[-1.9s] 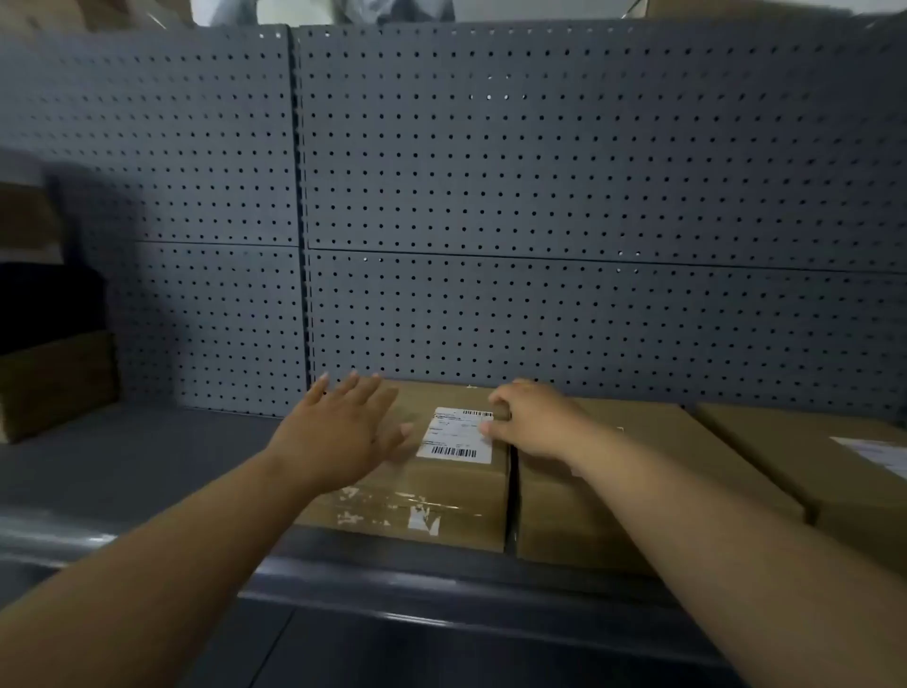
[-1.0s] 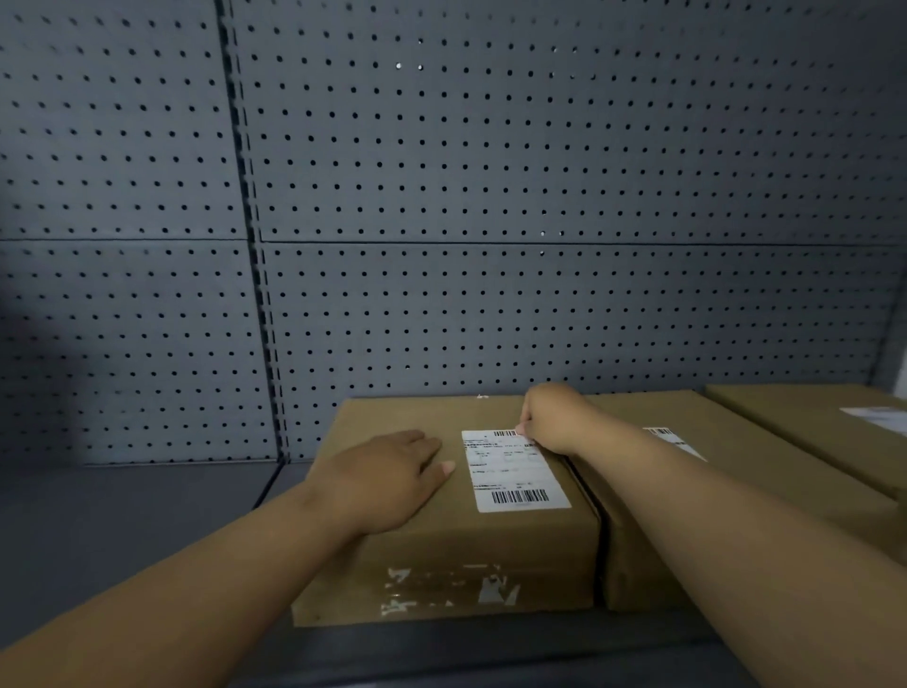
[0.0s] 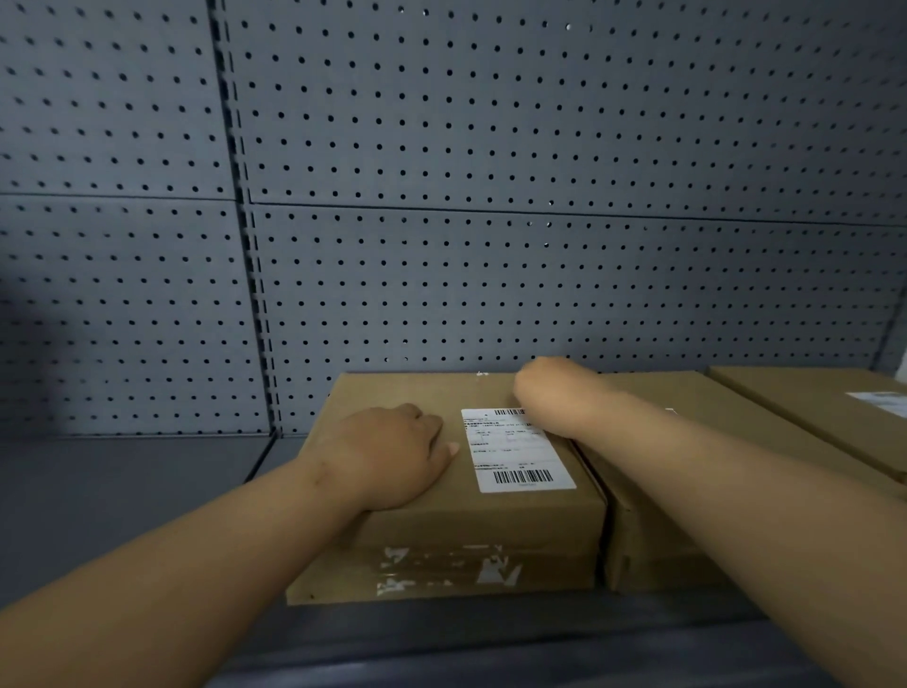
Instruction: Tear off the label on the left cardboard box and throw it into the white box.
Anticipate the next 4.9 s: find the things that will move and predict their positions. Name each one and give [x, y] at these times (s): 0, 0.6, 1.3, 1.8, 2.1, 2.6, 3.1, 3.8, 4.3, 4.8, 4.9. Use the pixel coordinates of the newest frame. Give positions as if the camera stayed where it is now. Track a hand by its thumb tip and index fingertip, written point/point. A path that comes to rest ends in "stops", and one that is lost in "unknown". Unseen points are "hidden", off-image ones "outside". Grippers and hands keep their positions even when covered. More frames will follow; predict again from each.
white barcode shipping label: [514, 448] [514, 448] [514, 448] [513, 442] [513, 440] [516, 448] [519, 455] [598, 366] [497, 381] [463, 367] [459, 369]
left hand: [458, 437]/[438, 423] [459, 437]/[441, 419] [459, 438]/[441, 420] [459, 438]/[443, 419] [461, 436]/[445, 417] [458, 438]/[440, 420] [459, 435]/[440, 421] [457, 440]/[444, 414] [504, 354]/[464, 329] [449, 321]/[464, 324] [429, 328]/[461, 317]
right hand: [548, 399]/[545, 411] [547, 407]/[540, 414] [502, 399]/[527, 419] [510, 390]/[520, 409] [489, 371]/[514, 390] [473, 413]/[489, 404] [439, 420]/[457, 421] [591, 287]/[583, 310] [461, 287]/[460, 306] [482, 320]/[472, 300] [496, 346]/[498, 309]

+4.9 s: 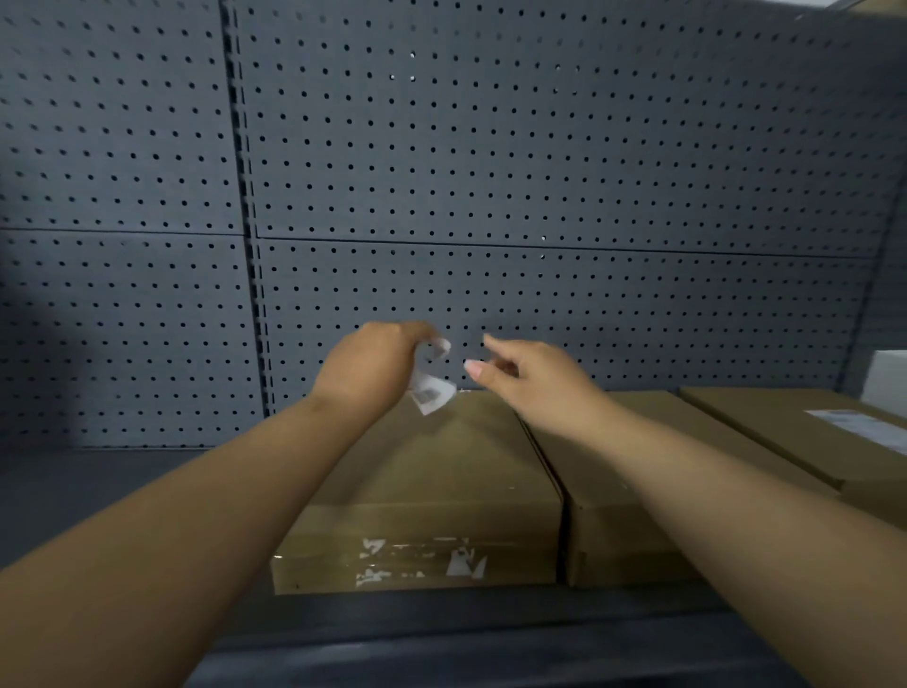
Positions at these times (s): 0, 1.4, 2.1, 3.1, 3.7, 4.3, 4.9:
white barcode shipping label: [431, 382] hidden hidden hidden [457, 411] [453, 429] [413, 415]
left hand: [409, 347]/[438, 337] [428, 367]/[433, 368] [414, 369]/[417, 371] [407, 370]/[413, 369] [503, 412]/[475, 401] [493, 399]/[483, 403] [443, 372]/[430, 381]
right hand: [463, 362]/[470, 330] [502, 470]/[505, 476] [503, 479]/[508, 483] [487, 478]/[495, 479] [491, 400]/[492, 411] [478, 390]/[491, 403] [489, 414]/[504, 416]

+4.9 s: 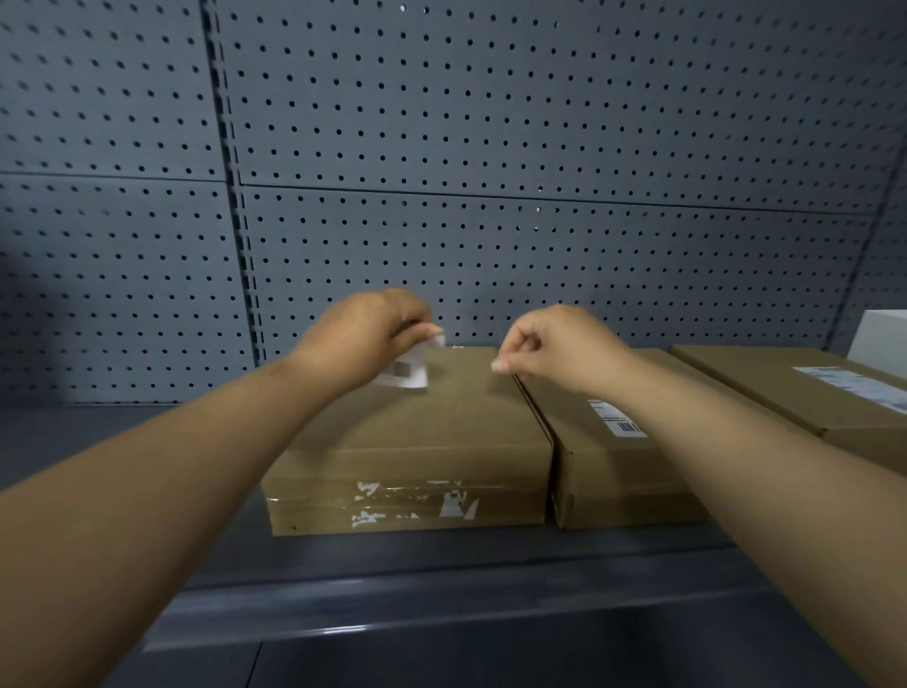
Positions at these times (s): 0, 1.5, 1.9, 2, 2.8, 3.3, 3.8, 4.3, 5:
left hand: [437, 322]/[424, 333] [400, 352]/[391, 355] [384, 363]/[385, 354] [383, 365]/[386, 355] [388, 361]/[386, 362] [373, 380]/[381, 371] [366, 378]/[379, 368] [358, 374]/[366, 377] [367, 344]/[367, 359]
right hand: [483, 365]/[498, 367] [451, 416]/[449, 422] [468, 384]/[473, 392] [459, 388]/[463, 396] [479, 370]/[485, 374] [462, 428]/[459, 439] [500, 428]/[498, 438] [505, 429]/[503, 437] [492, 395]/[492, 405]

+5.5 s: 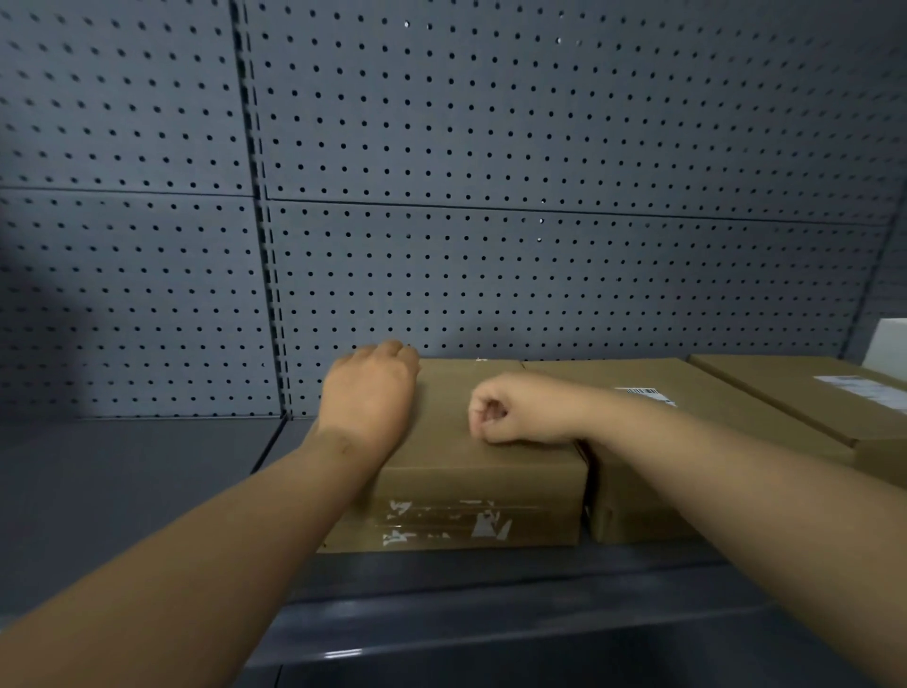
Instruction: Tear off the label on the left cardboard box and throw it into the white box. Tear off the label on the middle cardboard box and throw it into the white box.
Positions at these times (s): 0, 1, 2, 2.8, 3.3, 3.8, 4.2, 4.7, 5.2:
left hand: [397, 362]/[403, 365] outside outside outside outside outside [882, 316]/[839, 332] [732, 357]/[697, 355] [619, 398]/[589, 395]
right hand: [480, 427]/[475, 433] outside outside outside outside outside outside [784, 379]/[791, 391] [671, 391]/[672, 403]

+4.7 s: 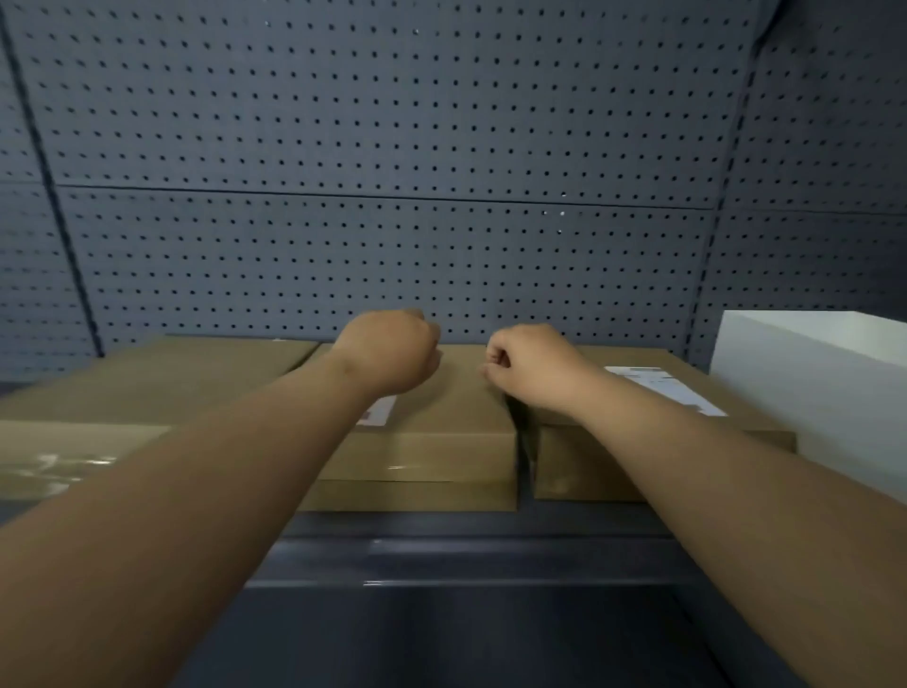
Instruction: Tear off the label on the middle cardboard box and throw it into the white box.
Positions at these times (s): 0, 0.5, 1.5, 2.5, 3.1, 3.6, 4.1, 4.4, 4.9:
white barcode shipping label: [378, 410] [378, 410] [378, 410] [378, 410] [349, 383] [355, 395] [434, 257] [300, 308] [259, 284]
left hand: [437, 338]/[424, 337] [316, 375]/[314, 373] [317, 388]/[319, 391] [320, 398]/[320, 392] [322, 399]/[316, 394] [322, 398]/[319, 393] [321, 398]/[316, 391] [321, 351]/[300, 310] [323, 315]/[308, 276]
right hand: [478, 361]/[492, 374] [381, 371]/[388, 383] [422, 366]/[421, 382] [375, 320]/[398, 345] [356, 345]/[351, 345] [330, 355]/[345, 357] [474, 220]/[485, 230] [330, 266]/[346, 272] [290, 286]/[295, 293]

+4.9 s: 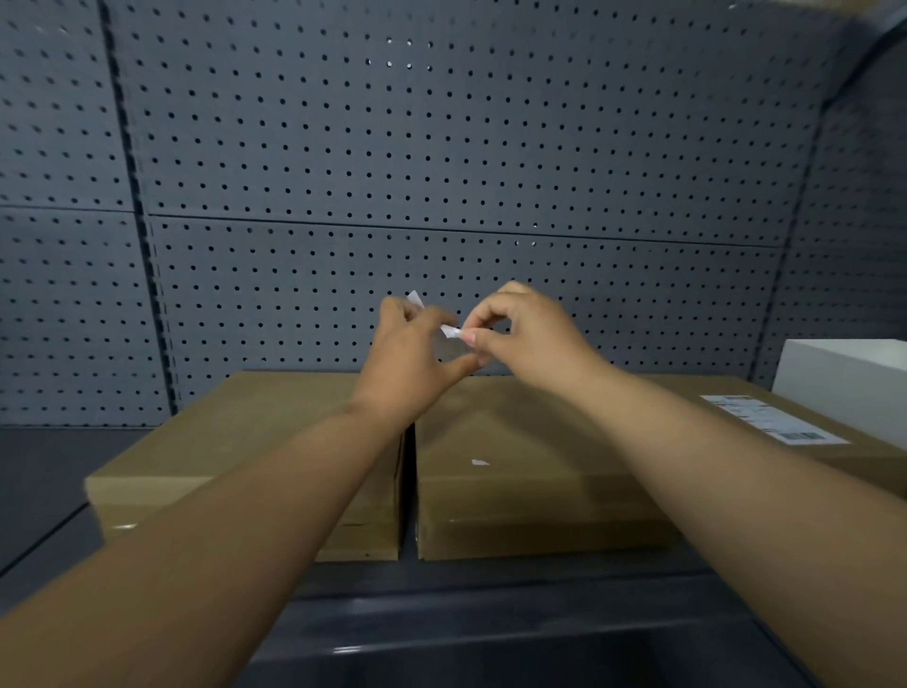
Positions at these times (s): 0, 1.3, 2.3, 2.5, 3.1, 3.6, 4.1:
white barcode shipping label: [441, 325] hidden hidden hidden [457, 382] [461, 377] hidden
left hand: [486, 354]/[456, 313] [439, 382]/[423, 369] [437, 388]/[445, 376] [447, 393]/[461, 371] [487, 417]/[481, 402] [475, 400]/[473, 401] [450, 392]/[448, 392]
right hand: [462, 326]/[462, 333] [476, 453]/[478, 455] [462, 453]/[457, 454] [465, 450]/[461, 453] [477, 414]/[479, 429] [480, 411]/[476, 428] [507, 423]/[511, 435]

